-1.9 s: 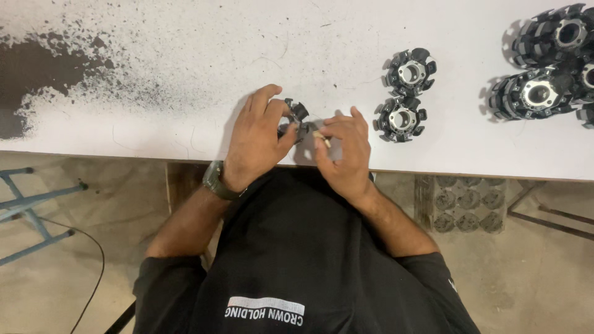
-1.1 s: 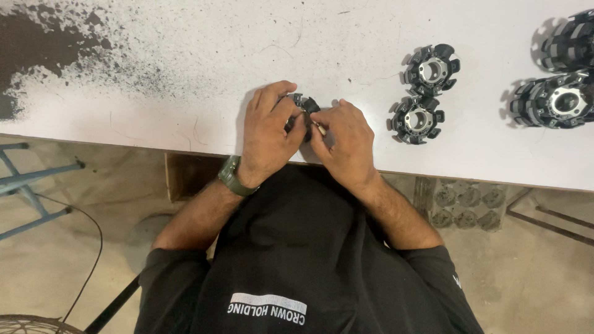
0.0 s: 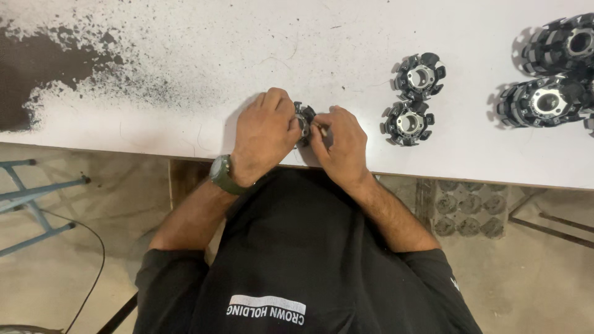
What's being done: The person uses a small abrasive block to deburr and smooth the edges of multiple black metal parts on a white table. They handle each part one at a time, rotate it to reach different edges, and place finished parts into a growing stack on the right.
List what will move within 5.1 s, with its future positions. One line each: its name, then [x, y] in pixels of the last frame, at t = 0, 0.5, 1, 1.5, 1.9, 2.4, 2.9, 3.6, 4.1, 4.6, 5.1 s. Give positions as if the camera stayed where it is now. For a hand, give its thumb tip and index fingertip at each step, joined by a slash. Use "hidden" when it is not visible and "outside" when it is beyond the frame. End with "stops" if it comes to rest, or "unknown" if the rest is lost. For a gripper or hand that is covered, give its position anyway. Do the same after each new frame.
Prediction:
small dark scraper with yellowish grip: [321, 130] [322, 130] [317, 139] [377, 148] [429, 155] [472, 172] [463, 151] [390, 125] [380, 132] [352, 148] [345, 144]
black toothed ring with silver hub: [297, 124] [301, 129] [306, 129] [304, 129] [357, 137] [438, 114] [526, 31] [523, 21] stops
black toothed ring with silver hub: hidden [290, 36] [290, 36] [290, 36] [290, 36] [290, 36] [290, 36] [274, 58] [279, 119] [322, 140] [319, 137]
left hand: [295, 121]/[291, 109] [292, 128]/[296, 120] [290, 126]/[291, 119] [289, 132]/[291, 122] [363, 158]/[366, 104] [413, 140]/[441, 92] [450, 110]/[476, 41] [289, 93]/[285, 29] [296, 148]/[301, 75] [336, 148]/[330, 133] [321, 136]/[314, 122]
right hand: [315, 127]/[319, 119] [315, 128]/[319, 118] [310, 135]/[312, 128] [308, 134]/[308, 128] [426, 160]/[443, 160] [467, 177]/[481, 180] [459, 159]/[474, 157] [391, 133]/[401, 124] [381, 141]/[392, 133] [352, 151]/[362, 142] [339, 143]/[346, 133]

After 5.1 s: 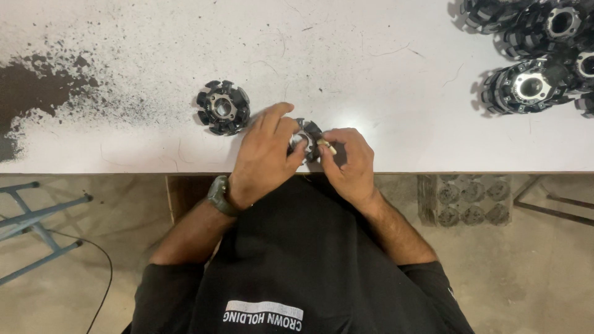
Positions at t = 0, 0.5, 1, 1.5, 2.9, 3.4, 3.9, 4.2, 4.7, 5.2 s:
small dark scraper with yellowish grip: [328, 146] [327, 144] [323, 154] [318, 154] [317, 153] [322, 147] [323, 149] [317, 155] stops
left hand: [302, 141]/[293, 127] [295, 164]/[280, 170] [307, 146]/[303, 130] [300, 148]/[294, 139] [298, 141]/[293, 137] [294, 134]/[295, 125] [295, 140]/[296, 129] [292, 140]/[290, 133] [293, 140]/[291, 133] [292, 145]/[290, 138]
right hand: [322, 146]/[328, 136] [319, 142]/[326, 135] [316, 151]/[321, 143] [313, 151]/[318, 142] [311, 149]/[313, 142] [316, 141]/[320, 137] [315, 145]/[317, 140] [309, 153]/[311, 146] stops

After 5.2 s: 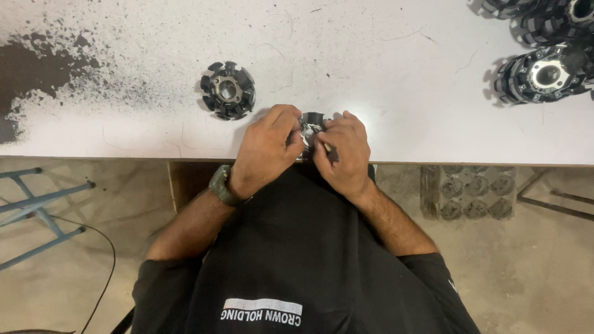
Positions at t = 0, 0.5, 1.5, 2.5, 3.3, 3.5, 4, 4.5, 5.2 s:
small dark scraper with yellowish grip: [326, 146] [326, 143] [340, 131] [331, 139] [331, 140] [331, 138] [339, 133] [337, 132] [327, 147]
black toothed ring with silver hub: [310, 136] [318, 132] [451, 23] stops
black toothed ring with silver hub: [227, 89] [227, 89] [314, 131] [310, 128] [311, 129] [311, 130] [311, 127] [310, 132] [314, 138]
left hand: [297, 132]/[295, 125] [297, 136]/[290, 125] [312, 132]/[303, 126] [310, 129]/[308, 122] [312, 128]/[307, 124] [312, 128]/[307, 123] [310, 122]/[310, 108] [308, 130]/[312, 117] [301, 134]/[302, 125]
right hand: [317, 140]/[320, 137] [319, 136]/[322, 131] [333, 126]/[338, 120] [325, 137]/[329, 130] [324, 136]/[328, 130] [325, 134]/[327, 128] [332, 128]/[338, 124] [330, 129]/[333, 123] [320, 140]/[323, 136]

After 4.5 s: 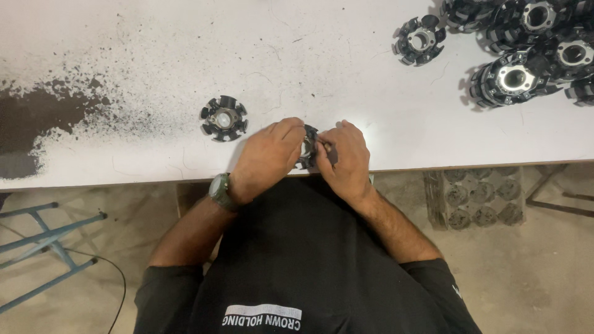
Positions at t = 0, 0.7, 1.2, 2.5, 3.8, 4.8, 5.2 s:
small dark scraper with yellowish grip: [327, 147] [318, 160] [351, 136] [324, 151] [319, 157] [319, 159] [321, 162]
black toothed ring with silver hub: [301, 148] [305, 153] [336, 131] [396, 95] stops
black toothed ring with silver hub: [224, 118] [224, 118] [224, 118] [296, 146] [297, 148] stops
left hand: [299, 146]/[302, 134] [293, 151]/[293, 142] [265, 130]/[229, 103] [262, 171]/[258, 168] [298, 148]/[294, 145] [300, 156]/[297, 151] [298, 151]/[293, 148]
right hand: [320, 144]/[322, 138] [311, 155]/[313, 151] [339, 128]/[343, 125] [317, 148]/[322, 143] [314, 154]/[316, 147] [315, 157]/[316, 150] [314, 160]/[320, 153]

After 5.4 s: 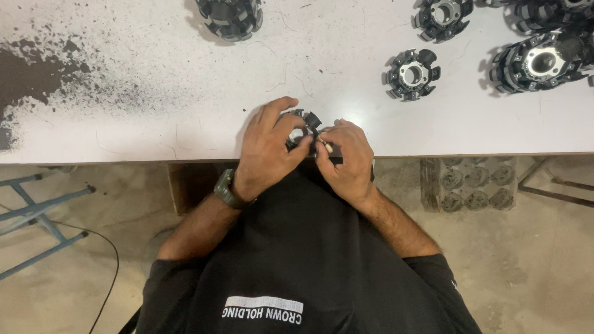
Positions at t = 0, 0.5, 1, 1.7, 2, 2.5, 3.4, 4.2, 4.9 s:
left hand: [304, 136]/[299, 124] [297, 136]/[297, 129] [300, 130]/[296, 125] [297, 138]/[295, 133] [295, 137]/[295, 132] [300, 135]/[298, 127] [299, 136]/[300, 126] [295, 134]/[288, 118] [288, 127]/[291, 117]
right hand: [319, 141]/[325, 135] [312, 142]/[315, 133] [317, 141]/[324, 135] [314, 144]/[318, 136] [313, 145]/[314, 136] [315, 143]/[318, 137] [314, 144]/[312, 136] [313, 135]/[318, 128] [314, 135]/[318, 129]

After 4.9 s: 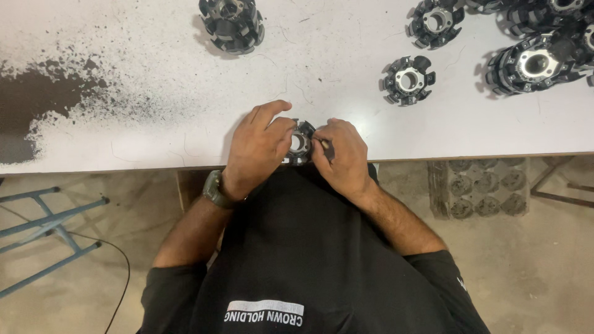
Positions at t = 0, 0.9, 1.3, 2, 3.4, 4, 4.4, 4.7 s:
small dark scraper with yellowish grip: [324, 144] [323, 139] [320, 155] [321, 153] [319, 160] [411, 130] [437, 126] [436, 128]
black toothed ring with silver hub: [408, 80] [408, 80] [408, 80] [408, 80] [408, 80] [408, 80] [408, 80] [447, 22]
black toothed ring with silver hub: [295, 142] [296, 144] [302, 146] [303, 147] [304, 149] [336, 139] [412, 81] [447, 7]
left hand: [290, 133]/[292, 124] [293, 141]/[296, 133] [291, 139]/[292, 131] [295, 148]/[296, 137] [291, 151]/[291, 145] [351, 163]/[357, 111] [414, 113]/[438, 58] [452, 48]/outside
right hand: [315, 141]/[318, 134] [313, 137]/[315, 130] [311, 152]/[314, 147] [309, 149]/[313, 141] [309, 155]/[312, 151] [409, 138]/[424, 133] [434, 134]/[450, 130] [434, 135]/[449, 131]

